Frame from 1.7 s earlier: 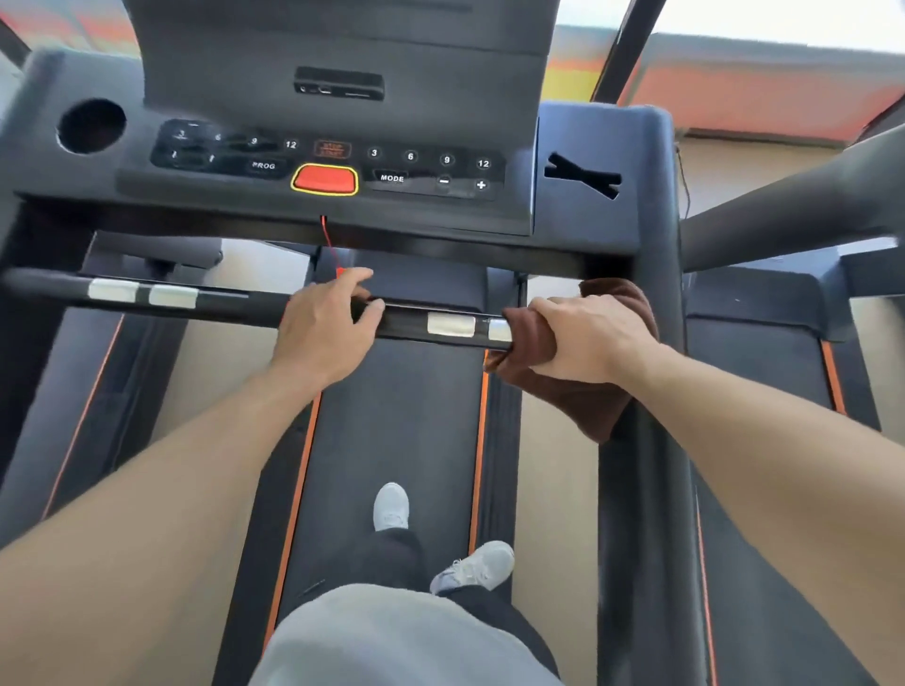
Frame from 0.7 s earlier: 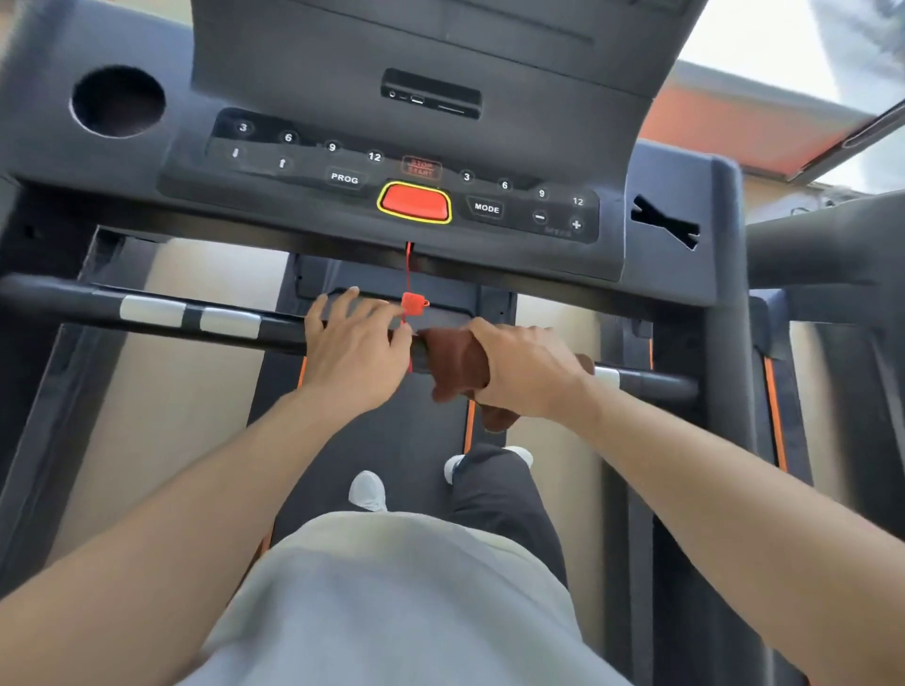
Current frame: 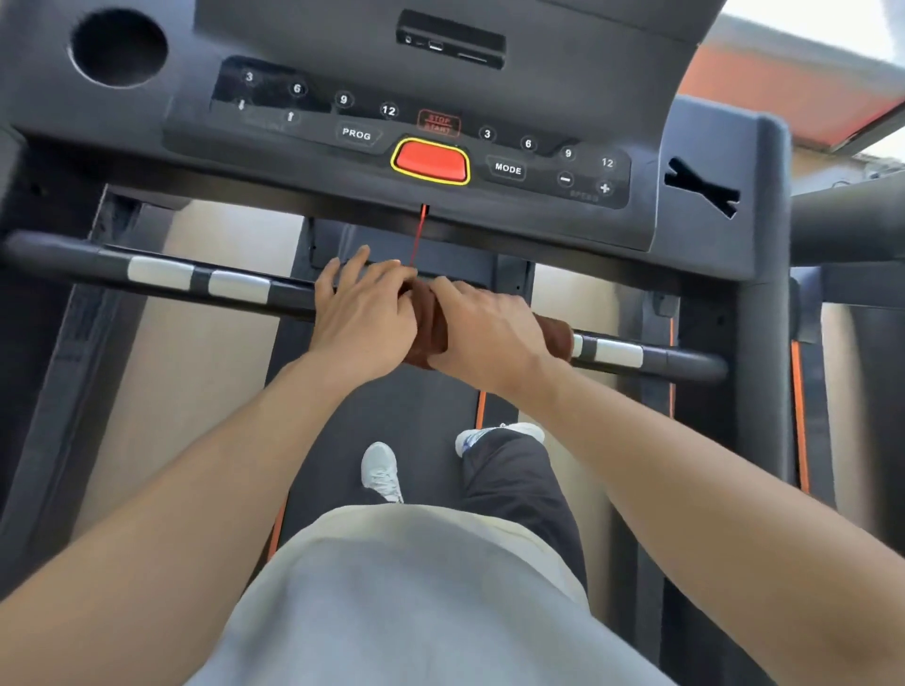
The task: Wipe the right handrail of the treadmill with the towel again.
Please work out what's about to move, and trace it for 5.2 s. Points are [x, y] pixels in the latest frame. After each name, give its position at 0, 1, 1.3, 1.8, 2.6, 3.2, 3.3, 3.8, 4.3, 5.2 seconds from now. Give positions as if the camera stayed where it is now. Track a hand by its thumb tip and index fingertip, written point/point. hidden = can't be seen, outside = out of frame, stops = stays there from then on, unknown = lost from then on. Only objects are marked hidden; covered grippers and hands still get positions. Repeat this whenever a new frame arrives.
brown towel: [436, 328] [523, 343] [619, 360] [557, 348] [520, 313] [122, 229] [175, 270] [152, 270] [152, 280] [99, 275]
left hand: [398, 287]/[411, 267] [434, 284]/[408, 274] [436, 294]/[417, 282] [476, 297]/[459, 293] [427, 284]/[436, 309] outside outside [112, 302]/[126, 219] [58, 306]/outside [72, 338]/outside
right hand: [420, 349]/[436, 302] [568, 363]/[562, 328] [656, 389]/[660, 350] [568, 394]/[556, 324] [604, 318]/[600, 313] [236, 253]/[237, 183] [262, 286]/[270, 195] [153, 308]/[174, 255] [208, 302]/[192, 266] [120, 292]/[110, 239]

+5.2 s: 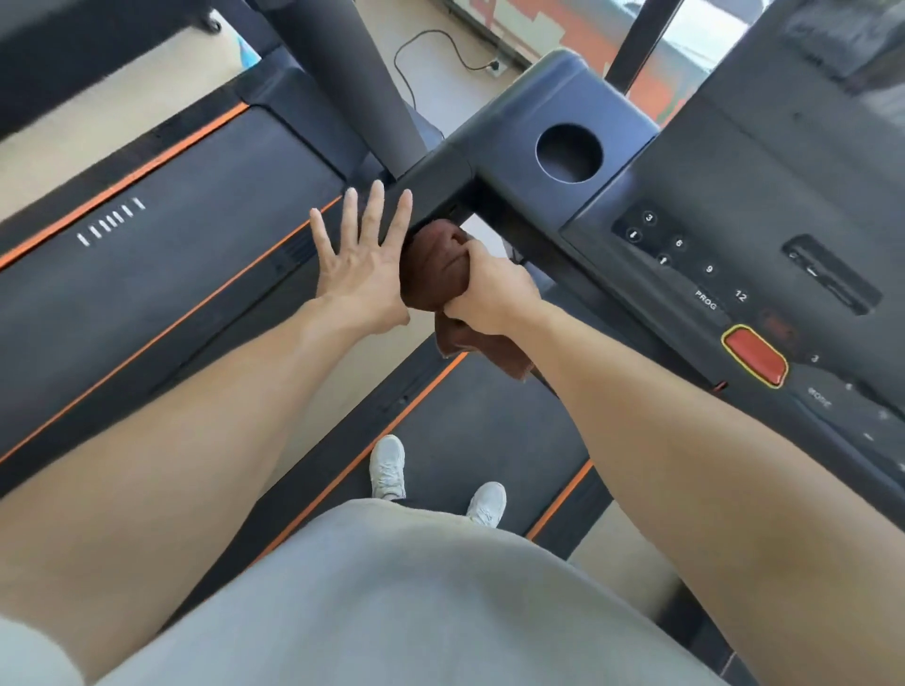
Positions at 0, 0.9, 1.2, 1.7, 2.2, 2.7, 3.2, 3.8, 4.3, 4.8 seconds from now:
brown towel: [445, 280] [513, 349] [441, 273] [495, 324] [536, 387] [654, 475] outside outside outside outside
left hand: [404, 312]/[399, 189] [427, 333]/[398, 209] [416, 328]/[400, 209] [436, 283]/[415, 249] [552, 315]/[479, 302] [637, 493]/[650, 491] outside outside outside outside
right hand: [452, 301]/[466, 259] [543, 374]/[547, 363] [436, 286]/[450, 270] [540, 379]/[538, 313] [559, 453]/[600, 414] [604, 557]/[704, 536] outside outside outside outside

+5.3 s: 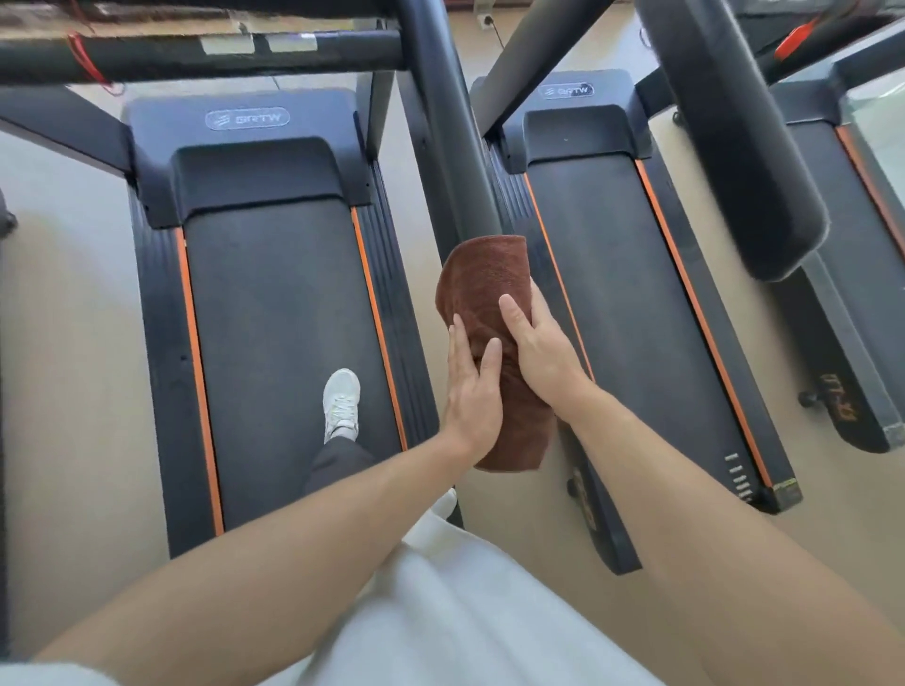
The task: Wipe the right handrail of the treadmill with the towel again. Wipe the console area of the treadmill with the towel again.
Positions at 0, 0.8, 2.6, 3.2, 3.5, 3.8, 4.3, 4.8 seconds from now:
brown towel: [498, 339] [494, 336] outside [445, 97] [483, 227] [525, 382] [599, 449] [670, 455]
left hand: [496, 338]/[459, 311] [484, 279]/[452, 263] outside outside/[451, 6] [494, 181]/[483, 147] [547, 355]/[550, 328] [573, 411]/[562, 391] [640, 417]/[642, 416]
right hand: [504, 293]/[510, 269] [500, 295]/[507, 266] outside [459, 58]/[450, 80] [511, 202]/[503, 206] [561, 364]/[550, 352] [632, 466]/[656, 438] [690, 460]/[717, 469]

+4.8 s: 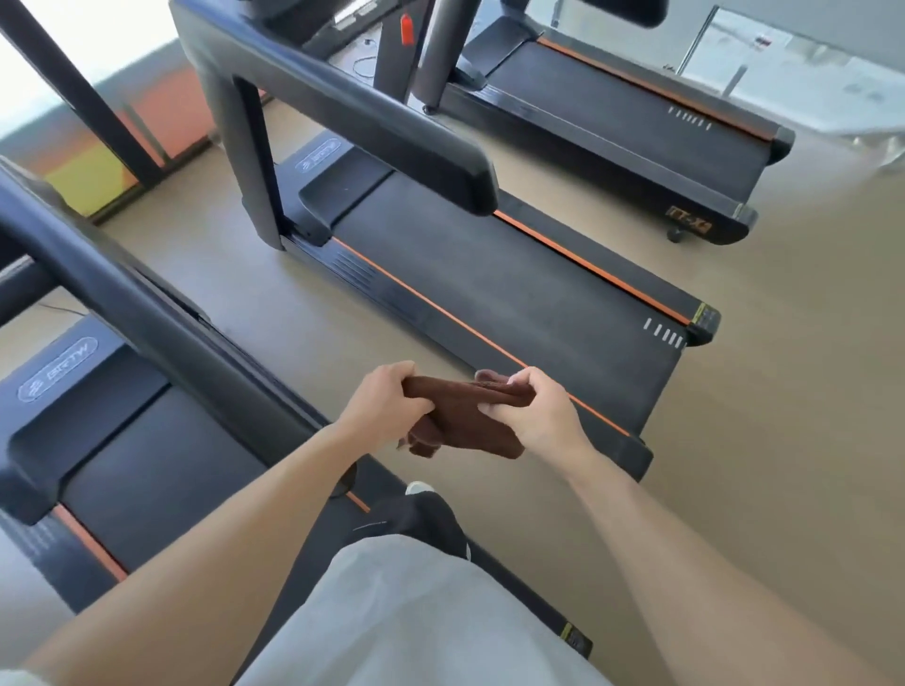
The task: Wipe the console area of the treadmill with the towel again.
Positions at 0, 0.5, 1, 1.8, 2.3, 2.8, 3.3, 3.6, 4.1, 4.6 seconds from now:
brown towel: [464, 413] [461, 315] [461, 158] [403, 132] [306, 77] [356, 91] [456, 136] [450, 154] [390, 129] [333, 109]
left hand: [424, 402]/[419, 402] [410, 327]/[404, 317] [419, 157]/[414, 139] [368, 97]/[348, 123] [296, 43]/[258, 58] [378, 95]/[327, 82] [478, 132]/[435, 137] [417, 125]/[394, 144] [346, 91]/[328, 113] [286, 52]/[264, 69]
right hand: [481, 404]/[505, 395] [505, 293]/[512, 293] [513, 115]/[514, 100] [389, 95]/[382, 110] [319, 63]/[327, 99] [392, 114]/[374, 118] [437, 116]/[427, 135] [410, 114]/[404, 133] [353, 73]/[350, 102] [292, 40]/[302, 102]

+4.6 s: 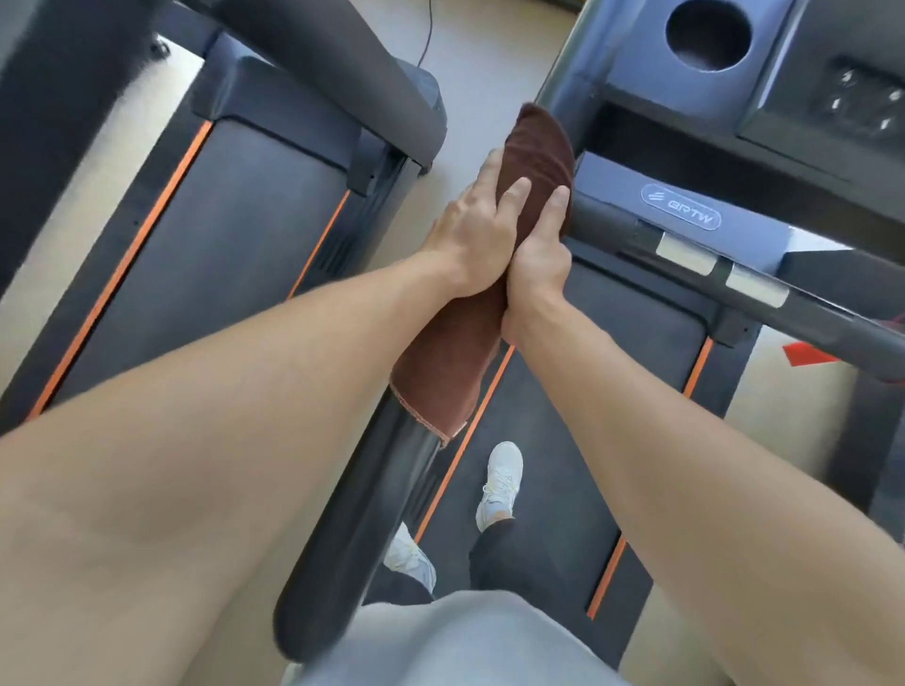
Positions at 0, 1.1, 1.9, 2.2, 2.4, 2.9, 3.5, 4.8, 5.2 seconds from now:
brown towel: [481, 290] [358, 550] [372, 544] [466, 436] [534, 322] [616, 168] [652, 97] [640, 94] [656, 92]
left hand: [522, 180]/[501, 149] [347, 504]/[349, 444] [352, 518]/[350, 451] [464, 363]/[429, 303] [520, 265]/[476, 217] [602, 115]/[557, 68] outside [600, 84]/[511, 37] [607, 88]/[518, 38]
right hand: [560, 180]/[518, 222] [394, 496]/[432, 458] [401, 509]/[403, 480] [501, 376]/[492, 384] [570, 262]/[577, 271] [666, 115]/[689, 102] outside [693, 73]/[680, 91] [716, 71]/[660, 83]

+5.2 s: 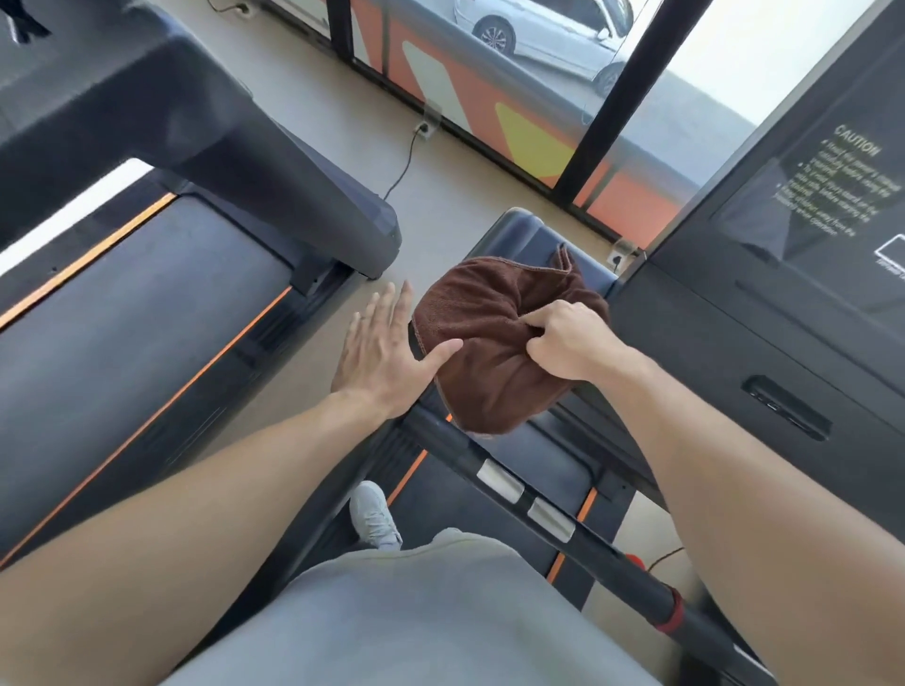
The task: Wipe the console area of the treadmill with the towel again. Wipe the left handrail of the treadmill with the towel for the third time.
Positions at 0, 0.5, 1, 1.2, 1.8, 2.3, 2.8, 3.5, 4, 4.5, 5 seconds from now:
brown towel: [502, 339] [504, 341] [508, 340] [506, 341] [484, 317] [387, 407] [402, 376] [346, 466] [349, 470] [351, 479] [402, 455]
left hand: [455, 338]/[402, 278] [455, 345]/[423, 271] [454, 352]/[463, 298] [455, 353]/[463, 299] [440, 360]/[432, 302] [287, 515]/[288, 512] [342, 384]/[363, 409] [249, 550]/[246, 527] [298, 565]/[259, 548] [258, 434]/[244, 433] [322, 435]/[312, 439]
right hand: [540, 342]/[509, 331] [522, 340]/[528, 301] [523, 335]/[520, 340] [514, 343]/[523, 321] [443, 347]/[450, 301] [279, 473]/[260, 466] [387, 337]/[384, 343] [395, 437]/[412, 386] [413, 409]/[417, 397] [373, 462]/[409, 429] [469, 438]/[503, 419]

